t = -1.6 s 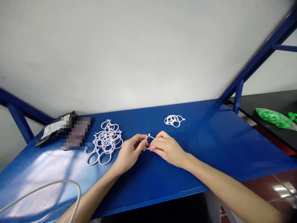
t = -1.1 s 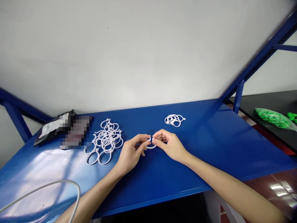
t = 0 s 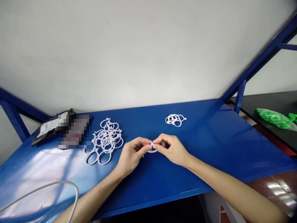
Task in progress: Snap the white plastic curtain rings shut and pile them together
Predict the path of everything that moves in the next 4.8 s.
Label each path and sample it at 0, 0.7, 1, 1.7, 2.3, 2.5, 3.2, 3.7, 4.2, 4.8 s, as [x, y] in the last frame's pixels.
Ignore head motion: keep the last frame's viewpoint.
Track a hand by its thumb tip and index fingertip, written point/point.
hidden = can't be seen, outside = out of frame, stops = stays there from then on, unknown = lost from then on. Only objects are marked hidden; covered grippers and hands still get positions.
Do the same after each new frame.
white plastic curtain ring: [152, 147] [152, 148] [168, 127] [169, 129] stops
white plastic curtain ring: hidden hidden hidden hidden [127, 135] [130, 133] [152, 145] [152, 145] [153, 148] [166, 126]
left hand: [152, 145]/[152, 145] [151, 146]/[151, 145] [128, 134]/[129, 132] [125, 134]/[132, 132] [125, 136]/[130, 133] [128, 135]/[134, 132] [150, 143]/[149, 143] [151, 146]/[150, 146] [152, 148]/[152, 149] [124, 145]/[132, 141]
right hand: [153, 145]/[154, 147] [151, 145]/[152, 147] [166, 125]/[163, 125] [165, 126]/[162, 125] [155, 140]/[154, 139] [155, 140]/[153, 138] [154, 144]/[153, 144] [153, 145]/[153, 146] [152, 146]/[153, 151] [165, 126]/[163, 127]

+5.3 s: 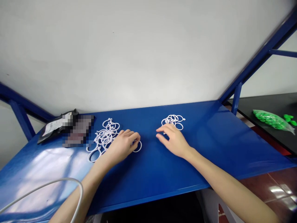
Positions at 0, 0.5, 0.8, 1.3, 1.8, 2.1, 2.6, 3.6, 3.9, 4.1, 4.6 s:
white plastic curtain ring: [136, 146] [147, 147] [149, 143] [150, 143] [151, 144] [151, 144] [165, 126] hidden hidden hidden hidden
white plastic curtain ring: hidden hidden hidden hidden hidden hidden hidden [147, 141] [150, 142] [151, 143] [151, 146]
left hand: [138, 139]/[138, 142] [147, 144]/[147, 141] [148, 139]/[146, 139] [150, 143]/[149, 144] [152, 145]/[151, 147] [152, 146]/[153, 146] [123, 137]/[120, 133] [149, 143]/[149, 142] [147, 140]/[148, 139] [149, 142]/[149, 141] [150, 141]/[150, 141]
right hand: [157, 134]/[156, 132] [150, 146]/[153, 146] [151, 143]/[153, 143] [151, 144]/[151, 146] [152, 145]/[151, 149] [153, 144]/[152, 149] [163, 126]/[161, 127] [151, 144]/[153, 147] [153, 142]/[155, 144] [153, 142]/[152, 142] [151, 140]/[152, 141]

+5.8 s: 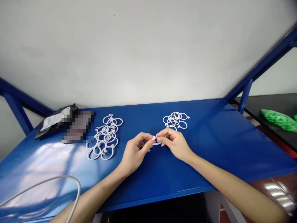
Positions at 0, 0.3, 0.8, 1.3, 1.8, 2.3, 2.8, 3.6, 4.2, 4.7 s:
white plastic curtain ring: [156, 141] [156, 142] [156, 145] [174, 121] hidden hidden hidden hidden hidden hidden
white plastic curtain ring: [118, 122] [118, 122] [118, 122] [118, 122] [155, 136] [156, 141] [156, 144] stops
left hand: [154, 140]/[153, 140] [155, 141]/[154, 142] [156, 146]/[156, 148] [120, 125]/[118, 126] [147, 139]/[152, 141] [152, 140]/[151, 137] [153, 138]/[152, 137] [155, 145]/[153, 145] [157, 149]/[155, 149] [155, 144]/[154, 144]
right hand: [157, 138]/[157, 137] [156, 140]/[157, 141] [157, 144]/[157, 148] [173, 121]/[171, 122] [158, 135]/[156, 134] [156, 139]/[152, 139] [156, 138]/[156, 138] [157, 142]/[157, 145] [159, 146]/[158, 149] [156, 143]/[156, 145]

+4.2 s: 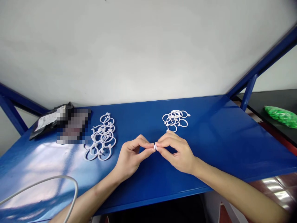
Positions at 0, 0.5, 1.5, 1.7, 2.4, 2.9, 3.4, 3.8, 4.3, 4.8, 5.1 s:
white plastic curtain ring: [155, 147] [155, 145] [175, 128] hidden hidden hidden hidden hidden hidden hidden hidden
white plastic curtain ring: hidden hidden [107, 120] [115, 122] [152, 144] [154, 144] [154, 144] [154, 145] [169, 125] hidden hidden
white plastic curtain ring: hidden hidden hidden hidden hidden hidden hidden hidden hidden [114, 125] [129, 129]
left hand: [155, 149]/[153, 149] [153, 144]/[152, 144] [107, 118]/[105, 118] [116, 121]/[114, 120] [152, 141]/[149, 140] [153, 141]/[151, 142] [153, 143]/[152, 144] [154, 143]/[153, 143] [122, 125]/[123, 122] [121, 123]/[120, 124] [133, 128]/[132, 128]
right hand: [157, 147]/[156, 150] [155, 143]/[154, 145] [168, 123]/[166, 121] [163, 129]/[160, 127] [154, 144]/[152, 140] [155, 141]/[153, 141] [155, 142]/[155, 146] [154, 141]/[155, 146] [167, 124]/[164, 125] [170, 121]/[168, 122] [157, 137]/[156, 137]

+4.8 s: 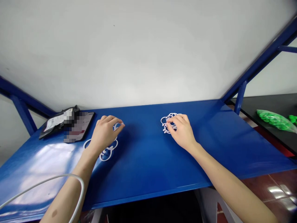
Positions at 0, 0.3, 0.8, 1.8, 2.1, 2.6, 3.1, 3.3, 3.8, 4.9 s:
white plastic curtain ring: [116, 126] [130, 129] [148, 141] [152, 142] [152, 143] [154, 139] [170, 126] hidden hidden hidden
white plastic curtain ring: hidden hidden [119, 129] [119, 129] [119, 129] [119, 129] [118, 127] [136, 130] [151, 147] [151, 141]
left hand: [123, 124]/[122, 125] [134, 128]/[132, 128] [149, 140]/[149, 140] [150, 142]/[151, 142] [151, 144]/[152, 144] [144, 138]/[146, 135] [122, 127]/[121, 131] [139, 134]/[139, 137] [151, 144]/[148, 152] [151, 139]/[149, 141]
right hand: [167, 123]/[166, 123] [156, 137]/[154, 137] [153, 141]/[152, 140] [154, 141]/[153, 143] [154, 143]/[154, 146] [155, 139]/[154, 140] [166, 124]/[164, 125] [157, 136]/[152, 132] [151, 148]/[152, 149] [153, 140]/[152, 141]

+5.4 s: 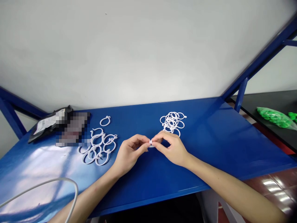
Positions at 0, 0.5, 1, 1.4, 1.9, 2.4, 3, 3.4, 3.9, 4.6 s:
white plastic curtain ring: [151, 144] [152, 147] [162, 130] [160, 126] [157, 121] stops
white plastic curtain ring: [105, 121] [105, 121] [110, 120] [113, 119] [153, 142] [151, 145] [152, 144] [152, 144] [152, 144] [160, 131]
white plastic curtain ring: hidden hidden hidden hidden [109, 139] [109, 139] [109, 139] [109, 139] [109, 139] [121, 138]
left hand: [151, 142]/[150, 143] [151, 145]/[151, 145] [120, 122]/[117, 119] [117, 123]/[117, 125] [148, 138]/[148, 143] [149, 139]/[149, 139] [150, 140]/[150, 140] [151, 140]/[150, 142] [152, 143]/[150, 145] [132, 136]/[132, 134]
right hand: [152, 142]/[152, 143] [152, 144]/[153, 148] [161, 130]/[158, 132] [165, 126]/[162, 124] [152, 142]/[151, 141] [151, 144]/[150, 139] [153, 138]/[151, 139] [152, 140]/[152, 142] [153, 143]/[152, 145] [158, 133]/[156, 135]

